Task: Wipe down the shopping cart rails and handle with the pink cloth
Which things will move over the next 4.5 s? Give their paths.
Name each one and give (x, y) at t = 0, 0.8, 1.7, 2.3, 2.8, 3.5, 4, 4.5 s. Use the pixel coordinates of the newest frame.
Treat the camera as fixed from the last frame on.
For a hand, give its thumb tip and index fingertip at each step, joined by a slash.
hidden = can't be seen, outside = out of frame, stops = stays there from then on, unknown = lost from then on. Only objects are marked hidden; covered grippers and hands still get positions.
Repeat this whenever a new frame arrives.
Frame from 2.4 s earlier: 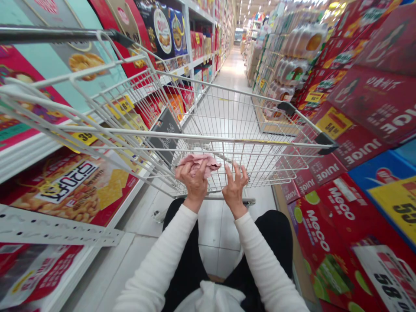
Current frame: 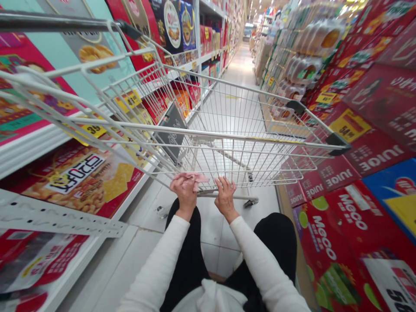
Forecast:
pink cloth: (191, 179) (192, 188) (171, 178) (160, 170) (147, 161) (163, 159) (146, 147) (124, 147)
metal wire shopping cart: (218, 137) (215, 140) (216, 140) (214, 140) (212, 141) (216, 139) (214, 142) (211, 144)
left hand: (193, 181)/(194, 177) (192, 191)/(194, 190) (175, 182)/(176, 179) (164, 174)/(163, 171) (152, 167)/(151, 162) (164, 166)/(164, 159) (153, 155)/(150, 148) (125, 150)/(123, 140)
right hand: (221, 194)/(215, 180) (208, 188)/(200, 176) (210, 188)/(202, 178) (210, 189)/(202, 180) (200, 186)/(191, 172) (201, 191)/(193, 175) (187, 175)/(175, 155) (181, 168)/(164, 145)

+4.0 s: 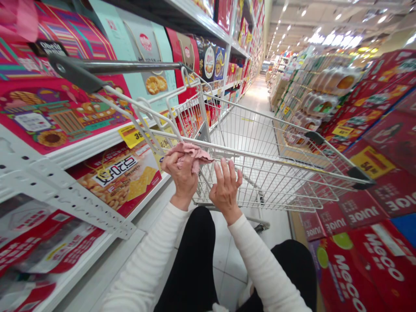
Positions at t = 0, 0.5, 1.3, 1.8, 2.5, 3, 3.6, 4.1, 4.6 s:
pink cloth: (191, 154) (177, 152) (160, 141) (171, 121) (123, 99) (80, 73) (135, 132) (185, 141) (124, 75)
metal wire shopping cart: (246, 158) (245, 160) (245, 161) (249, 158) (255, 157) (255, 156) stops
left hand: (195, 161)/(193, 156) (178, 155)/(177, 147) (159, 147)/(165, 135) (164, 135)/(179, 120) (119, 111)/(124, 94) (84, 85)/(82, 71) (141, 143)/(139, 134) (179, 153)/(189, 148) (122, 81)/(123, 75)
right hand: (219, 183)/(215, 165) (217, 176)/(212, 155) (217, 165)/(216, 145) (217, 164)/(215, 144) (219, 160)/(213, 145) (219, 162)/(214, 145) (220, 163)/(216, 145) (219, 163)/(215, 146) (222, 159)/(220, 145)

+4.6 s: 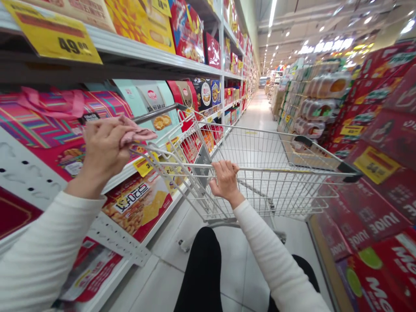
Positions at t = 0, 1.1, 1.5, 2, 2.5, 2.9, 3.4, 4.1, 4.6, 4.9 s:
pink cloth: (133, 133) (149, 119) (156, 114) (207, 115) (219, 110) (226, 110) (225, 95) (228, 104) (251, 120) (256, 127)
metal wire shopping cart: (244, 173) (247, 163) (247, 159) (239, 155) (239, 151) (247, 151) (249, 153) (251, 152) (248, 150) (250, 149)
right hand: (214, 180)/(211, 168) (237, 162)/(235, 158) (246, 156)/(245, 155) (245, 141)/(241, 130) (270, 119)/(261, 136) (282, 121)/(271, 138) (305, 123)/(289, 140) (313, 124)/(294, 141) (314, 125)/(300, 141) unknown

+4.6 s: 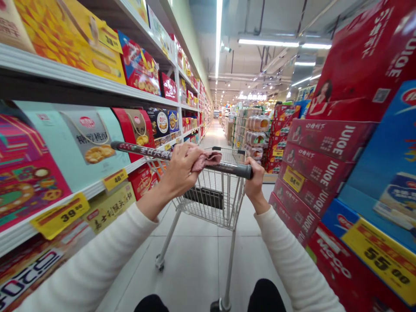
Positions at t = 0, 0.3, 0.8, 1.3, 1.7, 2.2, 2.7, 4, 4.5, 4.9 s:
pink cloth: (206, 159) (211, 165) (227, 161) (196, 155) (244, 147) (248, 152) (209, 151) (192, 157) (239, 165) (197, 147)
metal wire shopping cart: (207, 186) (208, 185) (212, 183) (219, 180) (224, 182) (228, 183) (225, 185) (220, 182) (217, 185) (221, 182)
left hand: (202, 162)/(208, 155) (209, 166)/(217, 161) (222, 163)/(228, 159) (195, 154)/(200, 150) (244, 153)/(234, 157) (246, 155)/(243, 155) (208, 156)/(208, 156) (186, 159)/(188, 155) (234, 169)/(239, 165) (193, 153)/(190, 153)

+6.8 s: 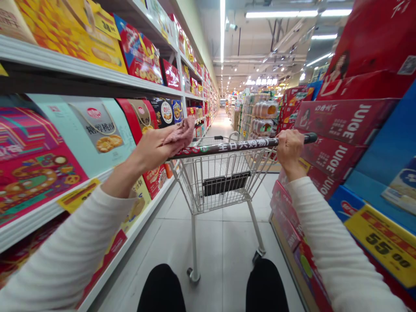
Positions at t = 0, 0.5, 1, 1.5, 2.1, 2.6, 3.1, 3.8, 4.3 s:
pink cloth: (182, 133) (222, 166) (215, 161) (209, 157) (218, 179) (221, 184) (217, 178) (227, 180) (253, 165)
left hand: (181, 142)/(182, 145) (221, 173)/(225, 162) unknown
right hand: (284, 133)/(276, 142) (236, 138)/(235, 154) (250, 139)/(245, 155) (263, 145)/(252, 153) (268, 147)/(253, 158) (270, 149)/(255, 159) (278, 152)/(260, 161) (285, 152)/(267, 162) (290, 152)/(271, 163)

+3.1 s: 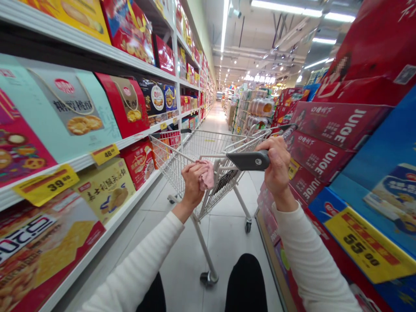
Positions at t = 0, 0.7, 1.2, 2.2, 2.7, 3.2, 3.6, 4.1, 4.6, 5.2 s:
pink cloth: (206, 173) (217, 177) (246, 162) (243, 175) (232, 192) (232, 177) (229, 182) (233, 179) (233, 202) (234, 203)
left hand: (208, 174)/(207, 167) (217, 178)/(215, 172) (241, 164)/(244, 151) (238, 178)/(241, 169) (228, 193)/(235, 189) (232, 178)/(234, 170) (227, 184)/(229, 178) (234, 182)/(234, 174) (230, 203)/(235, 200) (230, 205)/(237, 201)
right hand: (275, 150)/(254, 159) (283, 151)/(261, 160) (287, 151)/(266, 161) (312, 144)/(290, 155) (285, 169)/(284, 155) (261, 170)/(241, 169) (246, 168)/(239, 172) (248, 172)/(242, 177) (268, 178)/(260, 183) (282, 200)/(268, 184)

